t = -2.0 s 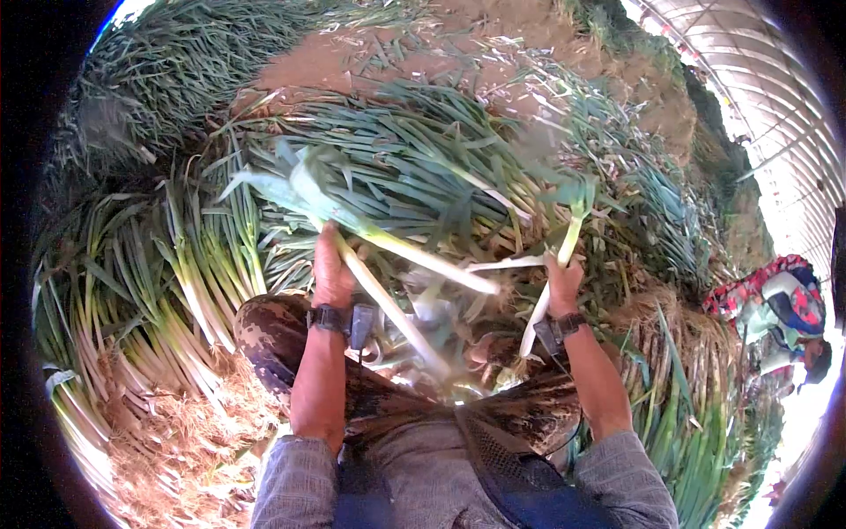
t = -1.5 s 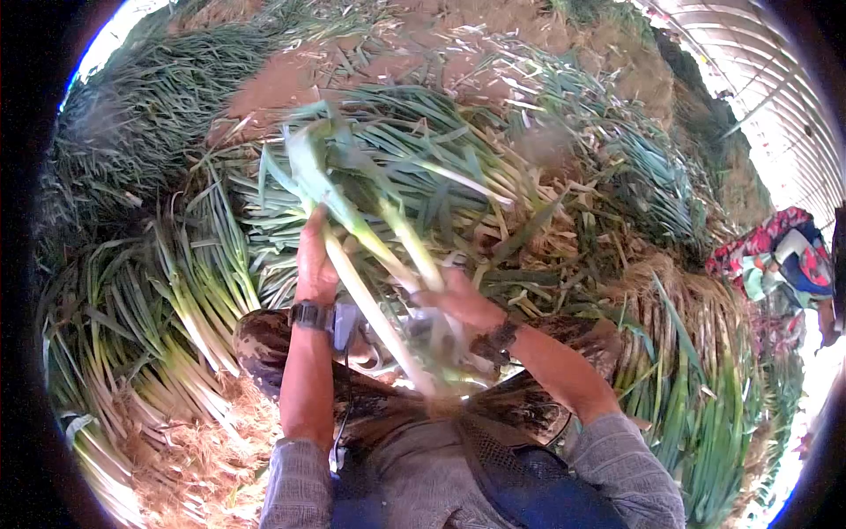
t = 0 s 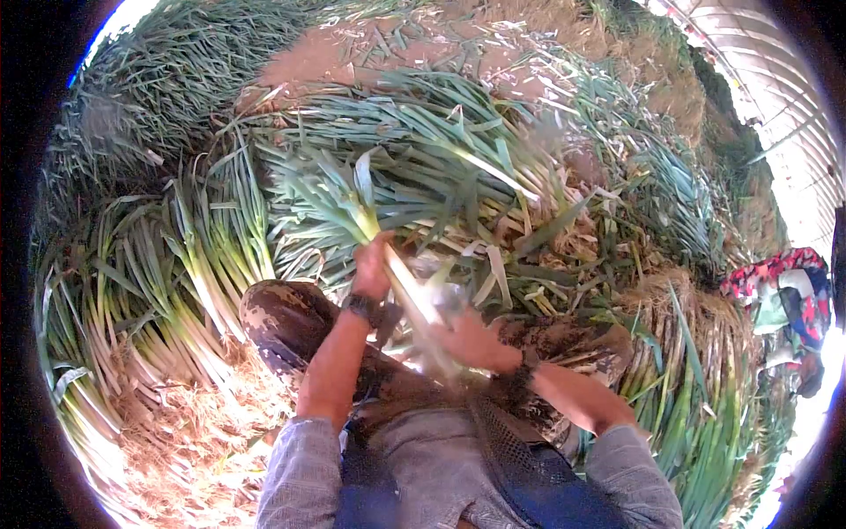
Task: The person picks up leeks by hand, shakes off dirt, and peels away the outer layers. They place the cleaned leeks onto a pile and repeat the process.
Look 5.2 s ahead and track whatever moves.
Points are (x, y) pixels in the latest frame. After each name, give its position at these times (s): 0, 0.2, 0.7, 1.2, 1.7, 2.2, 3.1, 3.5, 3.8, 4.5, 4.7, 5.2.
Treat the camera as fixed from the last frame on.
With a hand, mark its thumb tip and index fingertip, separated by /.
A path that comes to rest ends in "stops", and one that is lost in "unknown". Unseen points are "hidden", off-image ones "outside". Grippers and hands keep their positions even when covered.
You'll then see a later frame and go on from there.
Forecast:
bunch of leeks: (377, 245) (375, 241) (436, 263) (506, 258) (142, 172) (192, 276) hidden hidden hidden hidden hidden hidden
bunch of thick leeks: hidden hidden hidden hidden hidden hidden hidden hidden (514, 158) (488, 174) (471, 168) (491, 167)
thin single leek: (478, 163) (478, 163) (478, 163) (478, 163) (478, 163) (478, 163) (478, 163) (478, 163) (478, 163) (420, 179) (419, 171) (419, 171)
left hand: (387, 226)/(389, 233) (383, 222)/(380, 226) (445, 273)/(447, 280) (503, 380)/(493, 372) (178, 229)/(178, 225) (218, 321)/(198, 316) (369, 158)/(381, 157) (430, 157)/(430, 166) (431, 164)/(429, 180) (456, 191)/(455, 201) (461, 199)/(460, 207) (472, 205)/(464, 183)
right hand: (428, 330)/(435, 321) (451, 391)/(443, 376) (445, 282)/(442, 272) (493, 273)/(484, 265) (403, 276)/(399, 259) (489, 288)/(487, 282) (561, 274)/(571, 272) (599, 197)/(605, 188) (529, 191)/(538, 173) (493, 222)/(499, 216) (482, 226)/(482, 215) (491, 244)/(491, 243)

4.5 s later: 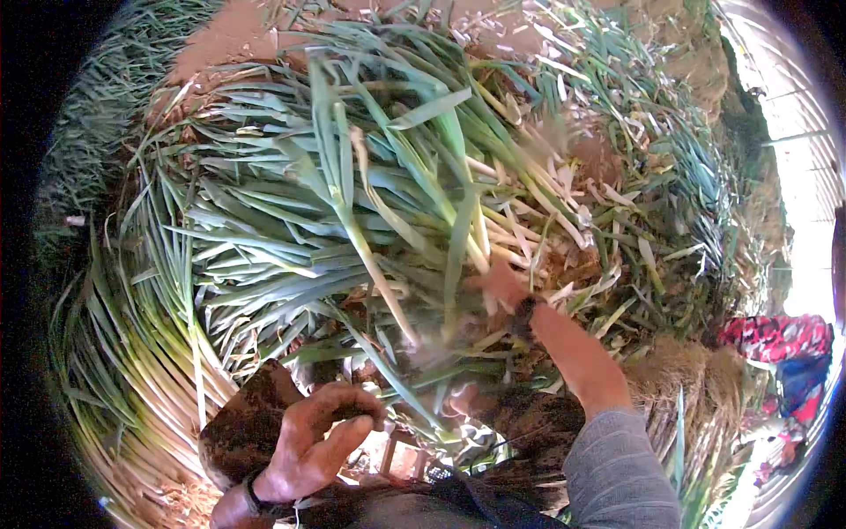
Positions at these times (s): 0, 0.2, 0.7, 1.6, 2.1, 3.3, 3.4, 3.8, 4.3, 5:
bunch of thick leeks: (456, 205) (419, 241) (438, 357) (268, 431) (266, 356) (278, 382) (291, 383) outside hidden (133, 377)
thin single leek: (350, 225) (332, 258) stops
left hand: (368, 420)/(375, 408) (380, 431)/(384, 420) (404, 415)/(386, 375) (261, 331)/(280, 330) (224, 306)/(245, 311) (273, 320)/(282, 326) (274, 319)/(285, 325) (245, 361)/(251, 353) unknown
right hand: (462, 286)/(473, 264) (439, 341)/(440, 311) (443, 432)/(445, 413) (361, 515)/(366, 497) (550, 485)/(587, 435) (471, 527)/(459, 519) (453, 486)/(447, 465) outside (534, 424)/(542, 390) (483, 444)/(493, 427)

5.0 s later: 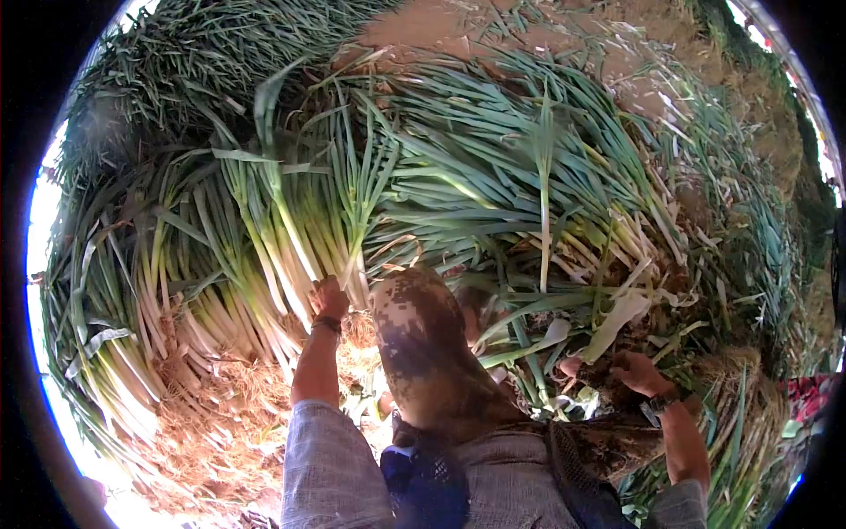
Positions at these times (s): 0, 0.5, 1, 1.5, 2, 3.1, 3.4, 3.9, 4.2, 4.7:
bunch of thick leeks: (288, 225) (294, 234) (294, 234) (285, 203) (267, 248) hidden hidden hidden hidden hidden
leafy bunch of leeks: hidden hidden hidden hidden hidden (583, 234) (587, 241) (590, 226) (696, 196) (786, 244)
left hand: (342, 289)/(334, 279) (349, 292)/(326, 274) (351, 285)/(326, 268) (307, 251)/(291, 243) (289, 301)/(272, 300) (540, 241)/(530, 249) (555, 264)/(551, 268) (578, 289)/(574, 282) (592, 292)/(588, 286) (722, 315)/(725, 310)
right hand: (610, 367)/(616, 359) (604, 368)/(604, 362) (589, 368)/(592, 365) (564, 351)/(569, 353) (575, 351)/(576, 351) (611, 271)/(620, 249) (609, 276)/(617, 252) (614, 262)/(612, 238) (756, 223)/(750, 199) unknown

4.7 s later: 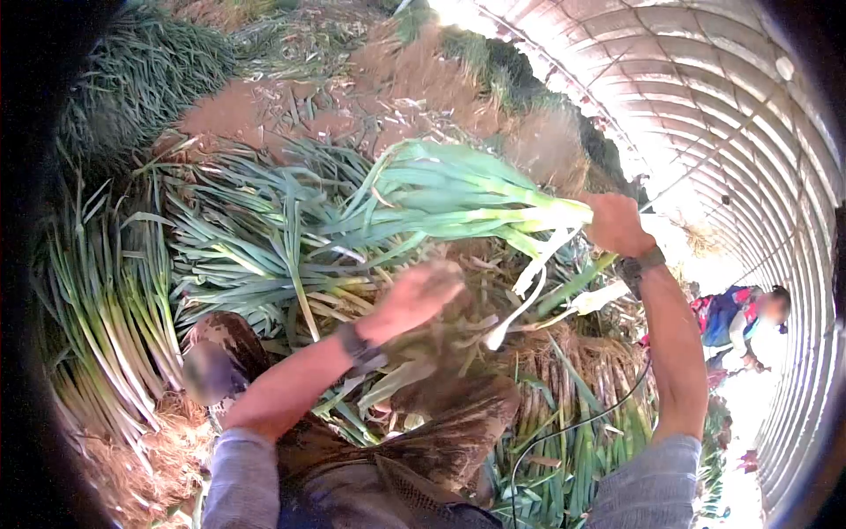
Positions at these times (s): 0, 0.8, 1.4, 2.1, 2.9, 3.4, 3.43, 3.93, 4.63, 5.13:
leafy bunch of leeks: (509, 212) (359, 282) (346, 299) (323, 287) (292, 294) (309, 269) (309, 269) (308, 301) (306, 292) (266, 314)
left hand: (454, 281)/(459, 278) (358, 370)/(348, 370) (348, 285)/(352, 287) (319, 283)/(328, 282) (288, 275)/(292, 276) (319, 252)/(323, 262) (323, 258)/(324, 269) (319, 298)/(327, 305) (314, 285)/(322, 292) (283, 319)/(287, 327)
right hand: (591, 218)/(577, 201) (400, 309)/(407, 289) (383, 374)/(379, 330) (356, 337)/(362, 324) (450, 350)/(453, 342) (345, 359)/(349, 345) (344, 355)/(350, 343) (371, 373)/(373, 373) (406, 322)/(404, 316) (381, 359)/(384, 358)

